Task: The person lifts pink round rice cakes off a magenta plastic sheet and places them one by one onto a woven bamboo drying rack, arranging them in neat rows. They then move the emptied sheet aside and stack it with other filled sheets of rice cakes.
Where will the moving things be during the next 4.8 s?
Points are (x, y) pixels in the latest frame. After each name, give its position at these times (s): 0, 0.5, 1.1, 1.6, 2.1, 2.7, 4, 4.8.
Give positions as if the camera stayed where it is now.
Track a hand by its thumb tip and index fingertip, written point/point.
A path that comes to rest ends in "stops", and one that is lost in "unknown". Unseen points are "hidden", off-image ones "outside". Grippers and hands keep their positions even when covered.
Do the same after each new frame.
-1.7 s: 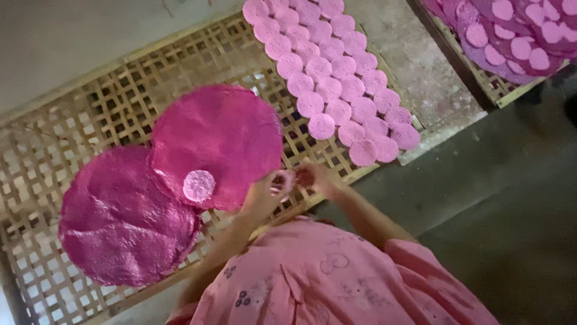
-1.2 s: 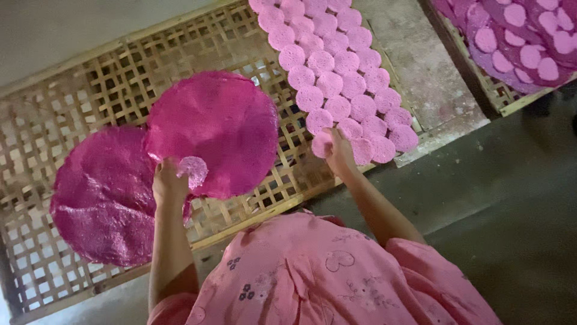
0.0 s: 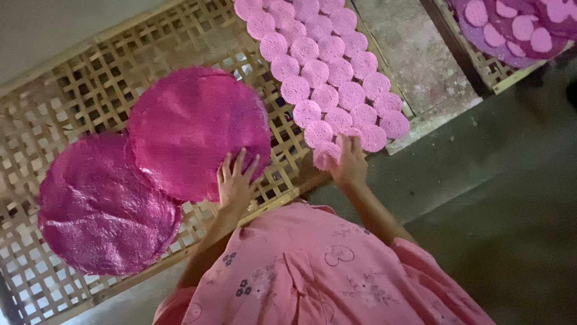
round magenta plastic sheet: (198, 133) (113, 114) (106, 188) (120, 193) (102, 219) (70, 229) stops
round magenta plastic sheet: hidden (211, 121) (211, 121) (211, 121) (211, 121) (211, 121) (190, 133) (174, 129)
pink round rice cake: hidden (214, 83) (214, 83) (220, 84) (242, 37) outside stops
pink round rice cake: hidden hidden (167, 85) (167, 85) (167, 85) (167, 85) (220, 12) (227, 10)
pink round rice cake: hidden hidden (136, 105) (136, 105) (136, 105) (136, 105) (136, 105) (175, 69)
left hand: (260, 177)/(254, 154) (92, 181)/(96, 169) (63, 231)/(60, 223) (87, 230)/(49, 251) (71, 256)/(66, 261) (70, 226)/(57, 228) (121, 136)/(120, 141) (191, 85)/(182, 82)
right hand: (328, 155)/(339, 135) (310, 125)/(312, 112) (243, 111)/(239, 101) (221, 97)/(220, 88) (239, 19)/(238, 20) outside (228, 10)/outside (189, 58)/(186, 69)

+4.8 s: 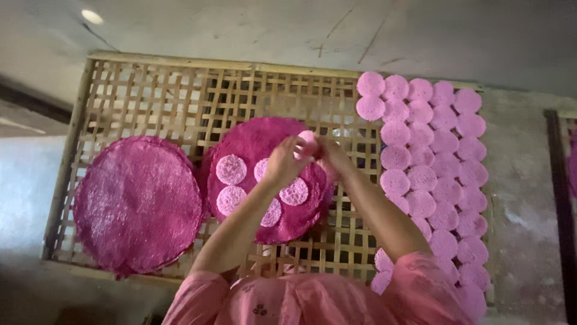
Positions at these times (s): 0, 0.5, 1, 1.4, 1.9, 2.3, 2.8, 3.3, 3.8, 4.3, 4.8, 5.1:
pink round rice cake: (306, 143) (366, 131) (374, 136) stops
pink round rice cake: (263, 171) (272, 173) (313, 174) (365, 154) (368, 154) (373, 163) stops
pink round rice cake: (293, 190) (293, 190) (293, 190) (298, 194) (298, 192) (340, 195) (369, 178) (375, 189) stops
pink round rice cake: (270, 212) (270, 212) (270, 212) (270, 212) (270, 212) (270, 212) (270, 216) (315, 237) (370, 207) (374, 219) stops
pink round rice cake: (231, 169) (231, 169) (231, 169) (231, 169) (231, 169) (231, 169) (231, 169) (231, 169) (234, 177) (306, 230) (365, 240) (370, 243)
pink round rice cake: (232, 200) (232, 200) (232, 200) (232, 200) (232, 200) (232, 200) (232, 200) (232, 200) (232, 200) (232, 200) (236, 217) (238, 216)
left hand: (307, 156)/(299, 146) (265, 171)/(259, 155) (307, 181)/(302, 171) (288, 194)/(286, 174) (293, 186)/(290, 180) (318, 204)/(312, 188) (260, 208)/(258, 198) (298, 223)/(301, 211) (228, 170)/(218, 168) (295, 229)/(295, 213) (233, 211)/(228, 189) (238, 208)/(233, 197)
right hand: (318, 133)/(307, 134) (370, 127)/(375, 111) (328, 165)/(322, 162) (366, 153)/(368, 139) (367, 155)/(375, 141) (351, 181)/(340, 179) (373, 178)/(375, 162) (329, 218)/(317, 215) (373, 203)/(378, 188) (321, 212)/(310, 208) (372, 233)/(382, 222) (372, 243)/(392, 231)

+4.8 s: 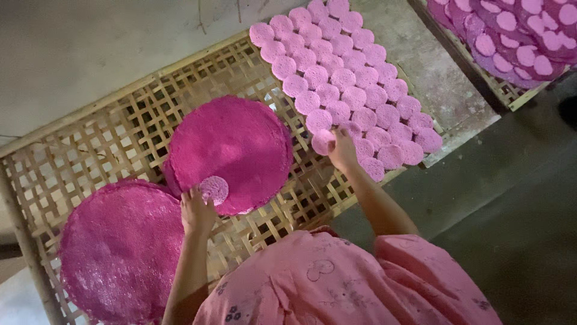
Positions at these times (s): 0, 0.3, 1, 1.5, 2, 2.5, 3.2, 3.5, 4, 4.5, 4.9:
round magenta plastic sheet: (230, 154) (230, 154) (230, 158) (228, 158) (141, 244) (137, 247) (129, 255) stops
pink round rice cake: (214, 190) (215, 190) (336, 166) (344, 162) stops
pink round rice cake: hidden hidden hidden hidden (274, 139) (271, 132) (366, 183) (350, 187) (352, 182) stops
pink round rice cake: hidden hidden hidden hidden (237, 150) (237, 150) (237, 150) (237, 150) (238, 152) (261, 160) (264, 59)
left hand: (212, 198)/(196, 183) (215, 192)/(205, 187) (200, 182)/(166, 170) (167, 169)/(167, 166) (69, 297)/(70, 298) (83, 299)/(58, 299) (208, 183)/(206, 175) (233, 169)/(233, 161) (237, 161)/(234, 141) (262, 162)/(253, 150) (245, 156)/(235, 143)
right hand: (329, 139)/(330, 126) (333, 146)/(340, 125) (344, 167)/(345, 157) (345, 165)/(357, 148) (275, 155)/(274, 145) (271, 144)/(273, 137) (366, 178)/(367, 170) (357, 184)/(362, 176) (352, 177)/(361, 165) (267, 150)/(261, 153) (262, 61)/(258, 49)

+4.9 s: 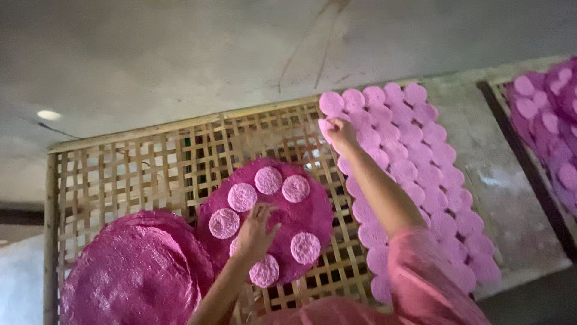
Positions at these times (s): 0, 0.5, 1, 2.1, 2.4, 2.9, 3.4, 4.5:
pink round rice cake: (326, 129) (308, 108) stops
pink round rice cake: (242, 197) (242, 197) (236, 199) (314, 127) stops
pink round rice cake: (268, 181) (268, 181) (268, 181) (244, 198) (285, 184) (320, 146) stops
pink round rice cake: (296, 189) (296, 189) (296, 189) (296, 189) (296, 189) (299, 190) (312, 186) (330, 165)
pink round rice cake: (224, 223) (224, 223) (224, 223) (224, 223) (224, 223) (224, 223) (224, 223) (293, 204)
left hand: (281, 225)/(274, 207) (275, 227)/(268, 209) (265, 185)/(252, 165) (241, 199)/(231, 195) (287, 190)/(280, 184) (293, 195)/(285, 174) (312, 194)/(307, 187) (284, 223)/(275, 211)
right hand: (324, 129)/(323, 118) (312, 103)/(312, 93) (295, 157)/(295, 151) (316, 129)/(319, 109) (289, 177)/(291, 180) (322, 145)/(323, 130) (318, 181)/(315, 177) (300, 197)/(294, 196)

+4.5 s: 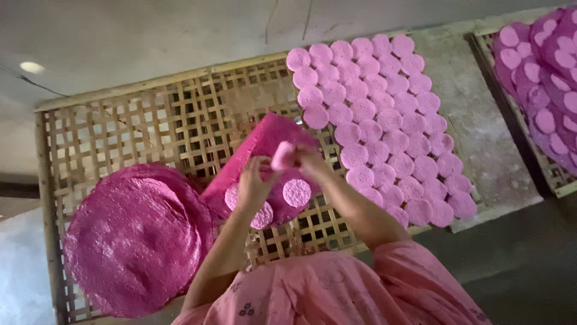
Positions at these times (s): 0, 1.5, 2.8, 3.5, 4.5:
round magenta plastic sheet: (263, 170) (259, 167) (260, 166) (230, 185) (156, 227)
stack of empty magenta sheets: (137, 242) (137, 242) (137, 242) (137, 242) (162, 226)
pink round rice cake: (283, 156) (323, 139) stops
pink round rice cake: (234, 197) (328, 162) stops
pink round rice cake: (261, 215) (261, 214) (339, 181) stops
pink round rice cake: (297, 192) (297, 192) (297, 192) (345, 196) (344, 208)
left hand: (275, 172)/(266, 162) (260, 220)/(252, 199) (212, 183)/(183, 165) (173, 203)/(152, 185) (83, 267)/(72, 263)
right hand: (290, 150)/(284, 150) (329, 159)/(332, 147) (320, 188)/(326, 175) (353, 191)/(351, 185) (306, 187)/(310, 176)

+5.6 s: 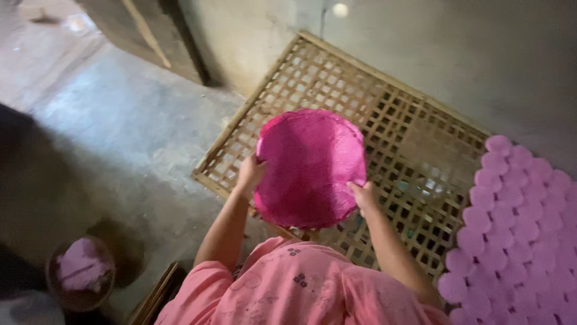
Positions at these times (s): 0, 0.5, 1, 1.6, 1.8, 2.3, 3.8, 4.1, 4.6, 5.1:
round magenta plastic sheet: (311, 168) (291, 143) stops
stack of empty magenta sheets: (311, 170) (290, 145) stops
left hand: (270, 158)/(266, 154) (256, 135)/(223, 118) (392, 246)/(392, 228) outside outside outside outside outside outside outside
right hand: (345, 178)/(347, 181) (351, 160)/(364, 150) (418, 286)/(427, 279) outside outside outside outside outside outside outside

